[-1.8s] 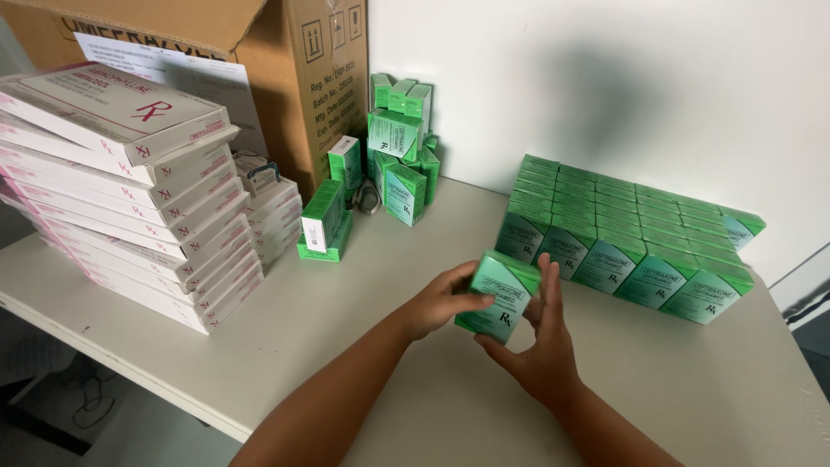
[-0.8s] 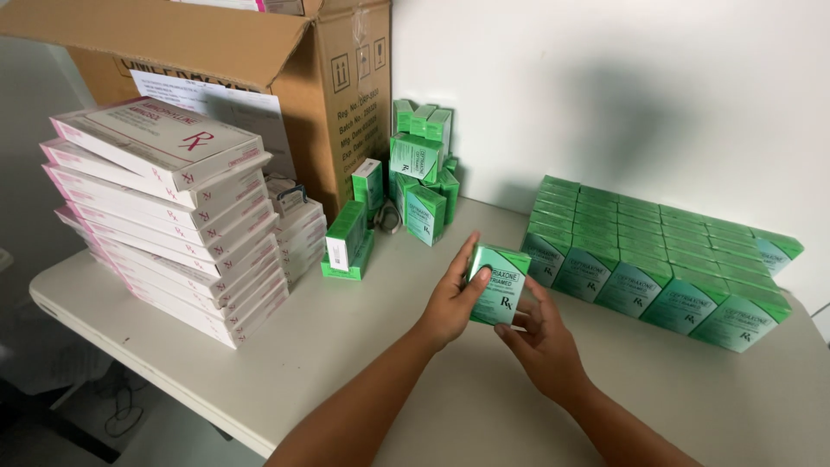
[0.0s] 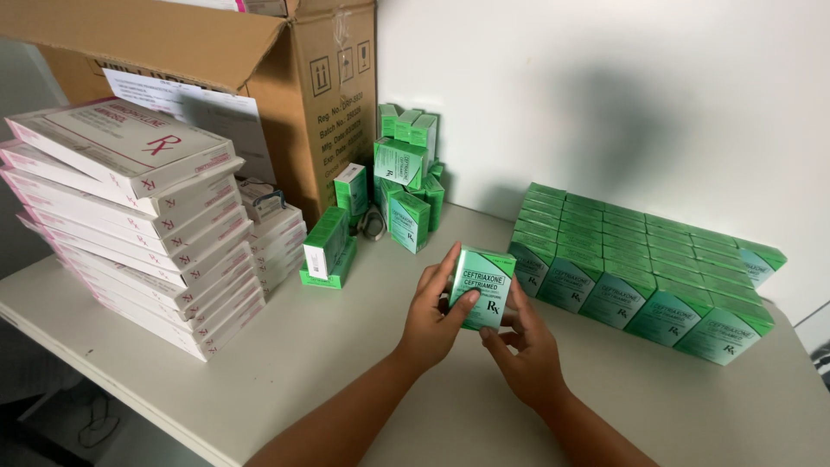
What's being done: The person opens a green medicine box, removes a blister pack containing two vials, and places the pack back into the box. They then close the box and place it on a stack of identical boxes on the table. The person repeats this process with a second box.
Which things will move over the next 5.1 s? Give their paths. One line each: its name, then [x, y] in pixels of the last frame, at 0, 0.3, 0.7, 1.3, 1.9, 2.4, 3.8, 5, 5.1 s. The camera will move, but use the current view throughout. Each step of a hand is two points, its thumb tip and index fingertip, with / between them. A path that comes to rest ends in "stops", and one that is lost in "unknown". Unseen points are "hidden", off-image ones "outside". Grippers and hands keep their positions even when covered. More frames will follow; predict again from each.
green medicine box: [481, 288] [476, 294] [476, 300] [477, 309] [485, 316] [477, 319] [478, 334] [469, 326] [469, 327]
left hand: [473, 293]/[457, 245] [471, 303]/[452, 253] [498, 334]/[460, 257] [489, 336]/[465, 273] [497, 334]/[477, 282] [479, 343]/[491, 294] [485, 346]/[499, 300] [484, 342]/[491, 292] [485, 346]/[490, 297]
right hand: [483, 332]/[513, 273] [480, 335]/[511, 277] [475, 349]/[502, 287] [491, 339]/[506, 288] [485, 334]/[497, 310] [489, 345]/[493, 310] [482, 354]/[493, 308] [484, 342]/[478, 319] [482, 347]/[479, 323]

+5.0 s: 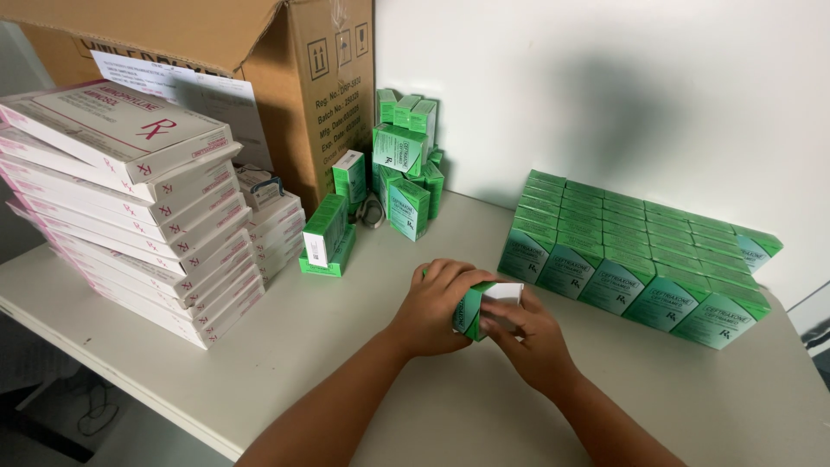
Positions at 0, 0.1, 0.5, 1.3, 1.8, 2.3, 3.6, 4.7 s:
green medicine box: [469, 310] [469, 311] [470, 309] [474, 315] [473, 313] [473, 310] [474, 294] [472, 295]
left hand: [485, 326]/[492, 277] [486, 330]/[491, 281] [479, 335]/[491, 283] [480, 334]/[495, 289] [481, 335]/[495, 287] [476, 323]/[491, 283] [467, 330]/[469, 267] [458, 325]/[472, 270]
right hand: [484, 326]/[478, 304] [482, 331]/[479, 308] [478, 337]/[479, 313] [485, 339]/[481, 314] [485, 338]/[483, 311] [488, 331]/[487, 318] [531, 292]/[523, 286] [513, 294]/[511, 293]

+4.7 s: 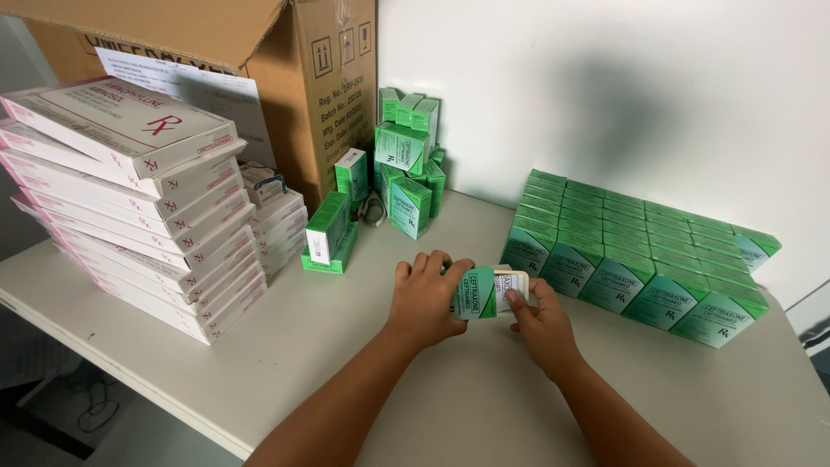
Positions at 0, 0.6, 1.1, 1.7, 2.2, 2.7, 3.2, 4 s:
green medicine box: [471, 293] [449, 283] [444, 288] [442, 304] stops
white plastic blister tray: [514, 288] [525, 284] [516, 301] [497, 316] [488, 295] [468, 272] [471, 273] [493, 290]
folded paper leaflet: [507, 292] [541, 284] [523, 287] [499, 302] [485, 316] [503, 296] [491, 340] [491, 340]
glass vial with dark cap: hidden [511, 275] [498, 305] [481, 325] [479, 295] [458, 281] [460, 282] [482, 301]
clear glass ampoule: hidden [514, 293] [512, 315] [500, 329] [488, 304] [476, 279] [481, 280] [504, 294]
left hand: [456, 323]/[471, 268] [441, 316]/[449, 258] [470, 311]/[419, 263] [490, 357]/[500, 272] [491, 339]/[483, 252] [472, 315]/[459, 232] [474, 317]/[468, 256] [482, 340]/[493, 279]
right hand: [512, 292]/[510, 291] [549, 283]/[542, 283] [538, 284]/[527, 282] [513, 298]/[519, 281] [488, 318]/[493, 292] [518, 294]/[518, 294] [490, 317]/[502, 283] [500, 309]/[522, 262]

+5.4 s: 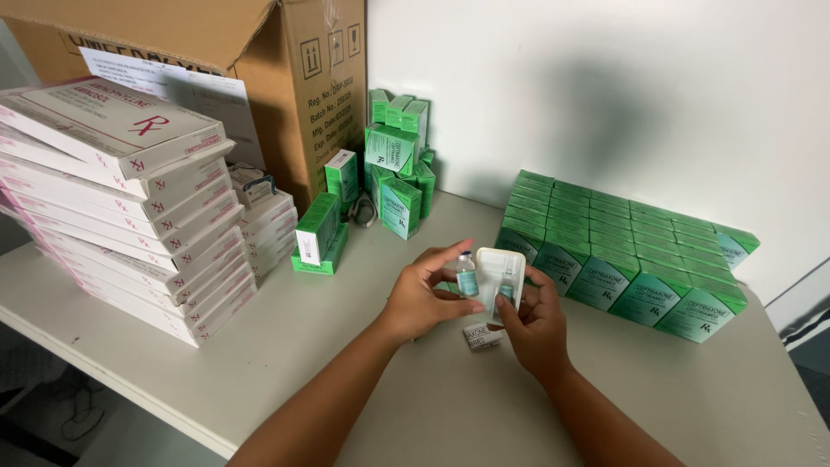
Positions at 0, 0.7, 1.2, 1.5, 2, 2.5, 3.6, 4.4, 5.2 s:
white plastic blister tray: [498, 284] [495, 286] [488, 292] [486, 292] [492, 284] [477, 290] [483, 298] stops
glass vial with dark cap: [467, 276] [471, 287] [478, 301] [475, 301] [480, 294] [468, 305] [471, 312] stops
clear glass ampoule: [506, 288] [503, 290] [500, 294] [498, 294] [501, 288] [487, 299] [475, 280] stops
left hand: [478, 307]/[472, 240] [478, 315]/[474, 257] [482, 329]/[481, 277] [480, 341]/[479, 281] [487, 317]/[492, 276] [487, 321]/[478, 281] [470, 283]/[464, 266] [472, 292]/[467, 266] [467, 279]/[466, 243]
right hand: [500, 302]/[518, 269] [497, 303]/[517, 268] [494, 306]/[513, 271] [493, 308]/[511, 272] [501, 301]/[516, 271] [493, 308]/[502, 279] stops

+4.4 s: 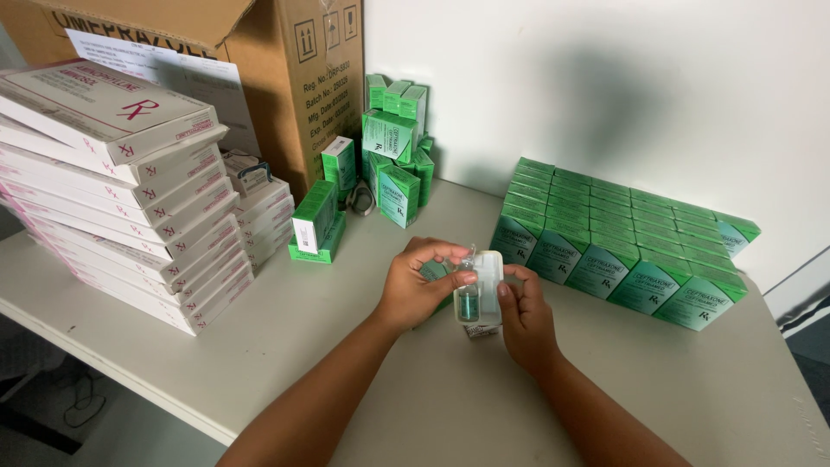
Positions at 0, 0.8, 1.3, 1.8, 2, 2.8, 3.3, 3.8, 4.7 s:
white plastic blister tray: [479, 288] [478, 287] [479, 287] [479, 291] [480, 289] [490, 285] [452, 245] [452, 253] [480, 277]
folded paper leaflet: [481, 331] [481, 331] [481, 331] [481, 331] [481, 331] [481, 331] [481, 331] [472, 302] [477, 289]
glass vial with dark cap: [468, 302] [468, 304] [467, 307] [467, 295] [468, 294] [479, 292] [442, 253] [441, 263] [469, 273]
clear glass ampoule: [469, 266] [469, 268] [472, 276] [487, 300] [488, 296] [496, 289] [461, 252] [458, 258] hidden
left hand: [472, 280]/[466, 254] [466, 267]/[465, 230] [472, 274]/[469, 235] [486, 300]/[488, 264] [486, 310]/[493, 262] [490, 308]/[466, 239] [449, 254]/[440, 222] [442, 251]/[442, 229] [477, 297]/[474, 258]
right hand: [502, 289]/[502, 272] [502, 289]/[502, 271] [501, 288]/[503, 272] [502, 288]/[503, 269] [502, 289]/[505, 268] [512, 283]/[520, 258] [484, 297]/[491, 271] [484, 297]/[488, 283] [498, 284]/[505, 283]

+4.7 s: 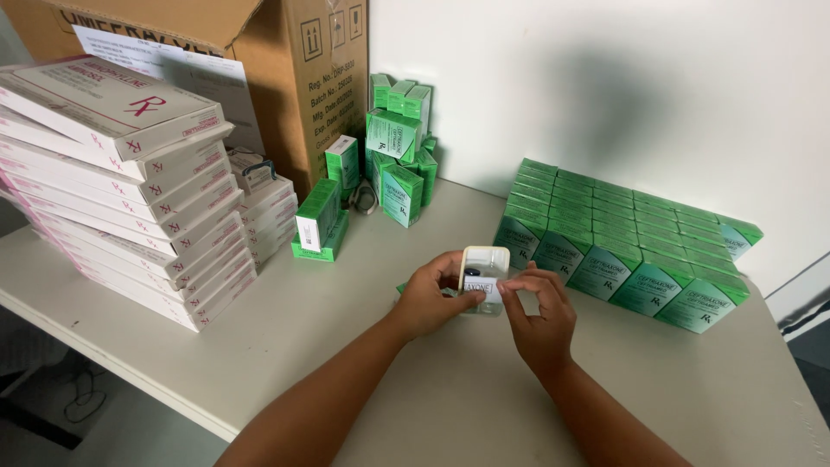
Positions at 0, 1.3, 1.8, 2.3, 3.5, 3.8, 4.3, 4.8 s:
green medicine box: [412, 291] [458, 284] [465, 284] [473, 294] [477, 313] [477, 314] [477, 306] [481, 308]
white plastic blister tray: [484, 279] [511, 272] [517, 271] [511, 275] [497, 282] [487, 290] hidden hidden
folded paper leaflet: [482, 289] [504, 275] [508, 274] [501, 281] [491, 292] [487, 295] hidden hidden
glass vial with dark cap: [473, 275] [508, 262] [513, 260] [502, 263] [484, 279] hidden hidden hidden
left hand: [481, 298]/[479, 260] [465, 313]/[460, 240] [472, 312]/[470, 251] [484, 318]/[484, 255] [476, 289]/[482, 261] [478, 296]/[488, 270] [452, 257]/[464, 238] [465, 278]/[481, 273]
right hand: [502, 286]/[509, 285] [511, 282]/[519, 267] [517, 281]/[526, 267] [509, 284]/[518, 266] [501, 296]/[521, 271] [497, 300]/[505, 281] [489, 304]/[527, 251] [504, 292]/[502, 274]

